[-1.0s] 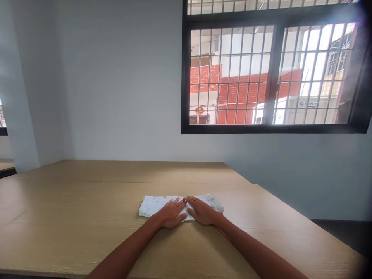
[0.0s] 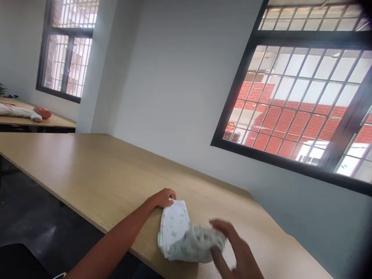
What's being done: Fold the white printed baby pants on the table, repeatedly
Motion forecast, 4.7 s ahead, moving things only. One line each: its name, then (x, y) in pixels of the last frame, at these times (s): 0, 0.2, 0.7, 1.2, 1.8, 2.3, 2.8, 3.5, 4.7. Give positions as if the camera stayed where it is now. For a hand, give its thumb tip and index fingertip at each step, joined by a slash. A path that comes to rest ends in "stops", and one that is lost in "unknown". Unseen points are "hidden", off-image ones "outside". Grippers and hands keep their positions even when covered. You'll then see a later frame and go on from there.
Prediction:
white printed baby pants: (181, 236) (182, 236) (177, 237) (180, 253) (188, 238) (198, 240) (190, 222) (191, 216) (190, 220)
left hand: (173, 202)/(176, 200) (179, 207)/(181, 208) (183, 212)/(185, 204) outside/(174, 255) (178, 221)/(177, 207) (199, 233)/(202, 217) (197, 211)/(198, 202) (187, 211)/(186, 206) (189, 218)/(185, 212)
right hand: (210, 227)/(208, 210) (192, 205)/(190, 194) (186, 215)/(183, 208) outside/(182, 264) (203, 231)/(200, 228) (197, 204)/(197, 194) (191, 204)/(191, 195) (195, 214)/(195, 210) (192, 219)/(198, 220)

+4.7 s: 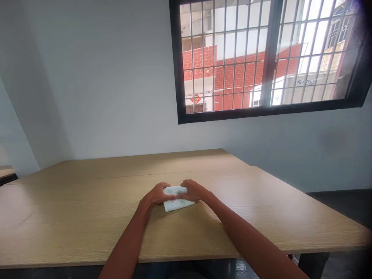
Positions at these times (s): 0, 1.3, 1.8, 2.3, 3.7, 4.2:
white printed baby pants: (177, 198) (180, 186) (180, 145) (190, 188) (186, 219) (183, 205)
left hand: (175, 197)/(171, 194) (172, 179)/(172, 181) (142, 127)/(142, 118) unknown
right hand: (178, 196)/(184, 194) (187, 173)/(187, 167) (218, 125)/(221, 105) (202, 149)/(203, 150) unknown

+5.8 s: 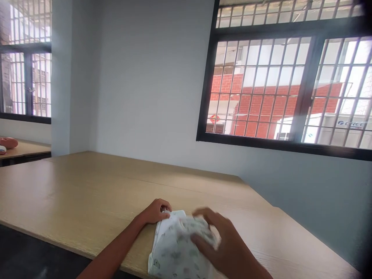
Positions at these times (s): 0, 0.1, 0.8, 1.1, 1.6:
white printed baby pants: (179, 246) (175, 241) (175, 249) (191, 261) (196, 258)
left hand: (168, 215)/(170, 214) (169, 215)/(169, 216) outside/(175, 251) outside (179, 255)/(177, 229)
right hand: (198, 232)/(195, 218) (182, 213)/(180, 204) outside/(177, 254) outside/(204, 272) (221, 257)/(218, 240)

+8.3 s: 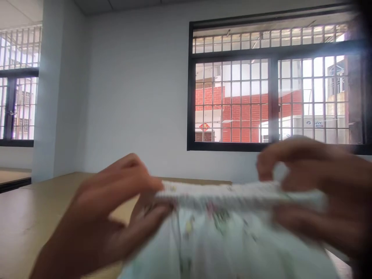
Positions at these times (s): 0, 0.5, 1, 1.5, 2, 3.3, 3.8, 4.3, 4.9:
white printed baby pants: (227, 232) (191, 229) (196, 231) (182, 248) (179, 259) (180, 226) (180, 226) (180, 226) (184, 228)
left hand: (162, 202)/(156, 202) (174, 219)/(179, 210) (181, 236)/(187, 234) outside (139, 232)/(135, 240) (183, 230)/(182, 217) (163, 227)/(158, 215) (194, 231)/(195, 219) (176, 230)/(187, 223)
right hand: (269, 206)/(288, 203) (207, 220)/(203, 212) (206, 220)/(203, 216) (206, 235)/(211, 234) unknown

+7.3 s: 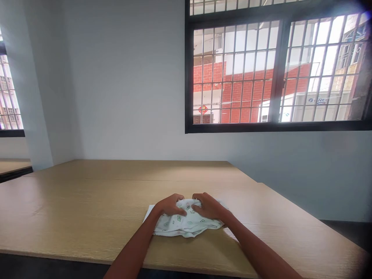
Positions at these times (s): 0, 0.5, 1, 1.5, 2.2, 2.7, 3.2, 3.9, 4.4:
white printed baby pants: (186, 219) (186, 211) (188, 210) (188, 205) stops
left hand: (185, 215)/(183, 208) (177, 202)/(170, 200) (173, 196)/(166, 199) (190, 205)/(191, 199) (190, 206)/(187, 196) (188, 207)/(191, 200) (188, 207)/(192, 206) (189, 214)/(192, 213) (190, 217)/(195, 208)
right hand: (194, 205)/(195, 205) (197, 201)/(202, 201) (198, 194)/(204, 201) (192, 201)/(190, 204) (188, 208)/(183, 197) (192, 204)/(190, 199) (194, 205)/(193, 200) (197, 208)/(194, 206) (201, 203)/(199, 206)

